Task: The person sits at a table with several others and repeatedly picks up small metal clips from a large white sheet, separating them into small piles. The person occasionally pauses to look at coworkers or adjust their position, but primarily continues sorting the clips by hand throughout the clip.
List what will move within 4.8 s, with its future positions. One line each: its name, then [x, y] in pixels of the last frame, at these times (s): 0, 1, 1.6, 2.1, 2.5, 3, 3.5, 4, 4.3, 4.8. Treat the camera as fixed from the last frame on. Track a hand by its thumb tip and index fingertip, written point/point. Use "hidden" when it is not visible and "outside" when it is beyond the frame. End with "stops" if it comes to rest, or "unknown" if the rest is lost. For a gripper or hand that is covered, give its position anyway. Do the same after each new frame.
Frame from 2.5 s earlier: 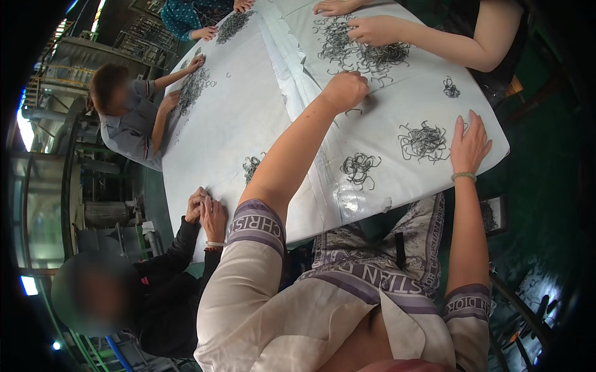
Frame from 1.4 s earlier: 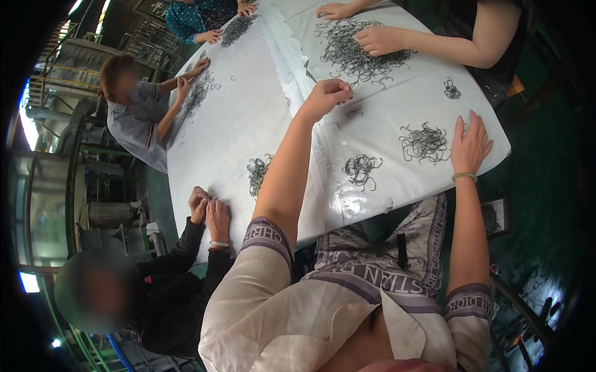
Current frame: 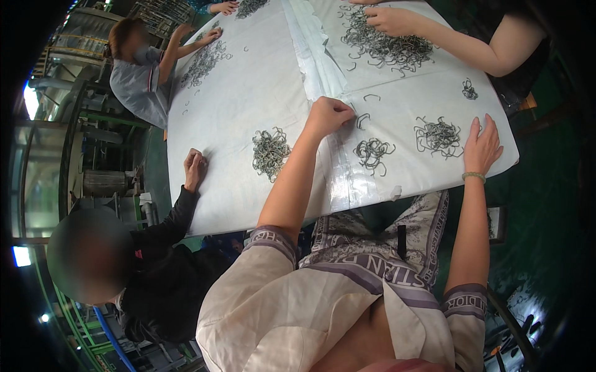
small pile of metal clips: [372, 154] [372, 154] [372, 154] [372, 154] [367, 165] [361, 160] stops
loose bunch of metal clips: hidden hidden hidden hidden hidden [368, 56] [352, 74] [365, 84] [371, 85] [380, 91]
curved metal clip: [372, 97] [373, 97] [311, 130] [289, 127] [289, 127] [289, 127] hidden hidden hidden hidden
left hand: [353, 116]/[347, 115] [357, 96]/[354, 97] [305, 111]/[302, 100] [335, 135]/[331, 121] [381, 161]/[381, 153] [378, 66]/[379, 57] [345, 91]/[349, 85] [367, 89]/[365, 91] [366, 84]/[364, 82] [374, 79]/[374, 77]

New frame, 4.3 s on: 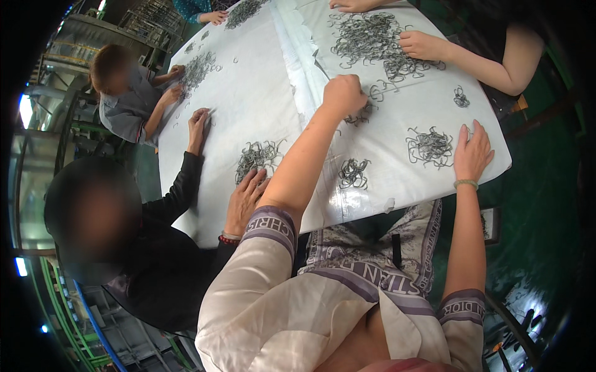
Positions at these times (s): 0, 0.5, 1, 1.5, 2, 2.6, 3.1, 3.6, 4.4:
left hand: [357, 95]/[354, 93] [365, 89]/[365, 87] [370, 102]/[371, 102] [362, 105]/[363, 105] [364, 110]/[360, 105] [332, 136]/[327, 133] [304, 122]/[300, 117] [330, 120]/[327, 118] [332, 117]/[332, 114]

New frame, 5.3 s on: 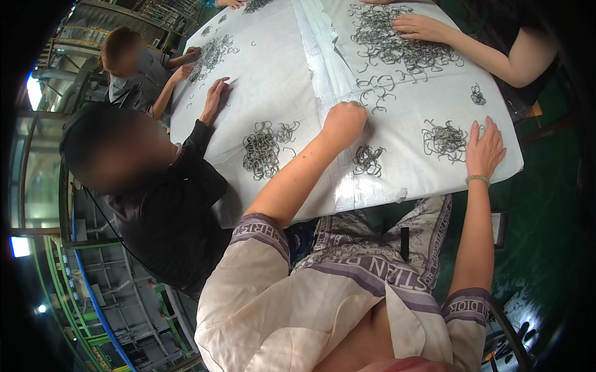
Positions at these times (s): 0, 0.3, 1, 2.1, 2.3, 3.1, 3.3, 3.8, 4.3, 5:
left hand: [357, 122]/[354, 121] [338, 119]/[337, 117] [362, 96]/[360, 95] [364, 103]/[361, 102] [363, 91]/[363, 87] [384, 87]/[389, 85] [385, 89]/[388, 87] [343, 85]/[343, 80] [402, 79]/[403, 77] [388, 69]/[392, 67]

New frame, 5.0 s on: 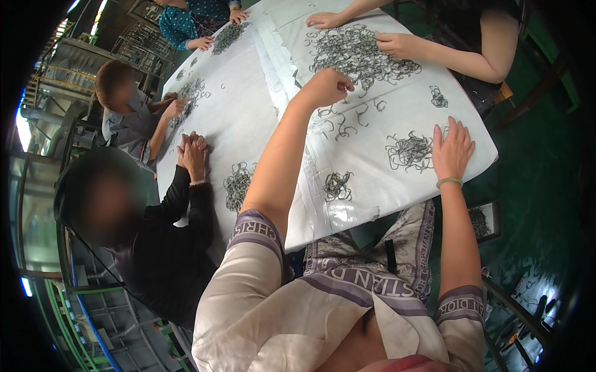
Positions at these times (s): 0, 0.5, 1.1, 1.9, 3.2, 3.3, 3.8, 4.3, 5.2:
left hand: [345, 94]/[350, 91] [353, 105]/[352, 105] [360, 104]/[359, 104] [357, 103]/[355, 102] [275, 152]/[274, 148] [299, 141]/[299, 136] [325, 124]/[324, 123] [340, 118]/[341, 117] [359, 124]/[359, 123]

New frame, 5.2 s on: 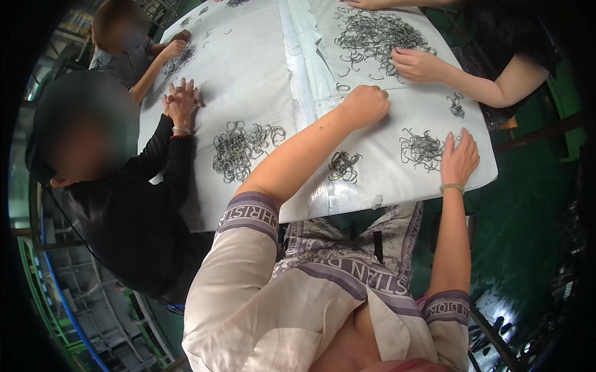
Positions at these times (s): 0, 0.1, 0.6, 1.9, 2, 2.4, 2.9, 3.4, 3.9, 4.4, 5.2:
left hand: [374, 108]/[374, 108] [375, 103]/[375, 102] [341, 95]/[340, 92] [336, 92]/[333, 90] [336, 94]/[332, 92] [334, 81]/[333, 82] [340, 73]/[340, 73] [342, 71]/[342, 70] [304, 81]/[301, 79] [336, 95]/[334, 97] [326, 101]/[325, 101]

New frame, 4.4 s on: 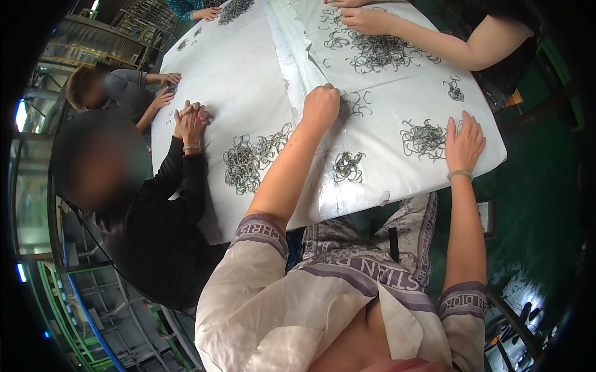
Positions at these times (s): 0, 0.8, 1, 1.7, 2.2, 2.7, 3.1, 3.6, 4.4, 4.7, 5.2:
left hand: [335, 97]/[334, 99] [326, 105]/[325, 105] [320, 108]/[314, 109] [310, 110]/[305, 107] [322, 104]/[323, 102] [330, 115]/[325, 116] [350, 114]/[349, 113] [340, 109]/[337, 108] [339, 107]/[337, 108] [332, 97]/[332, 98] [340, 119]/[337, 118]
right hand: [452, 121]/[466, 113] [451, 120]/[466, 111] [443, 123]/[455, 118] [442, 117]/[461, 109] [455, 120]/[469, 112] stops

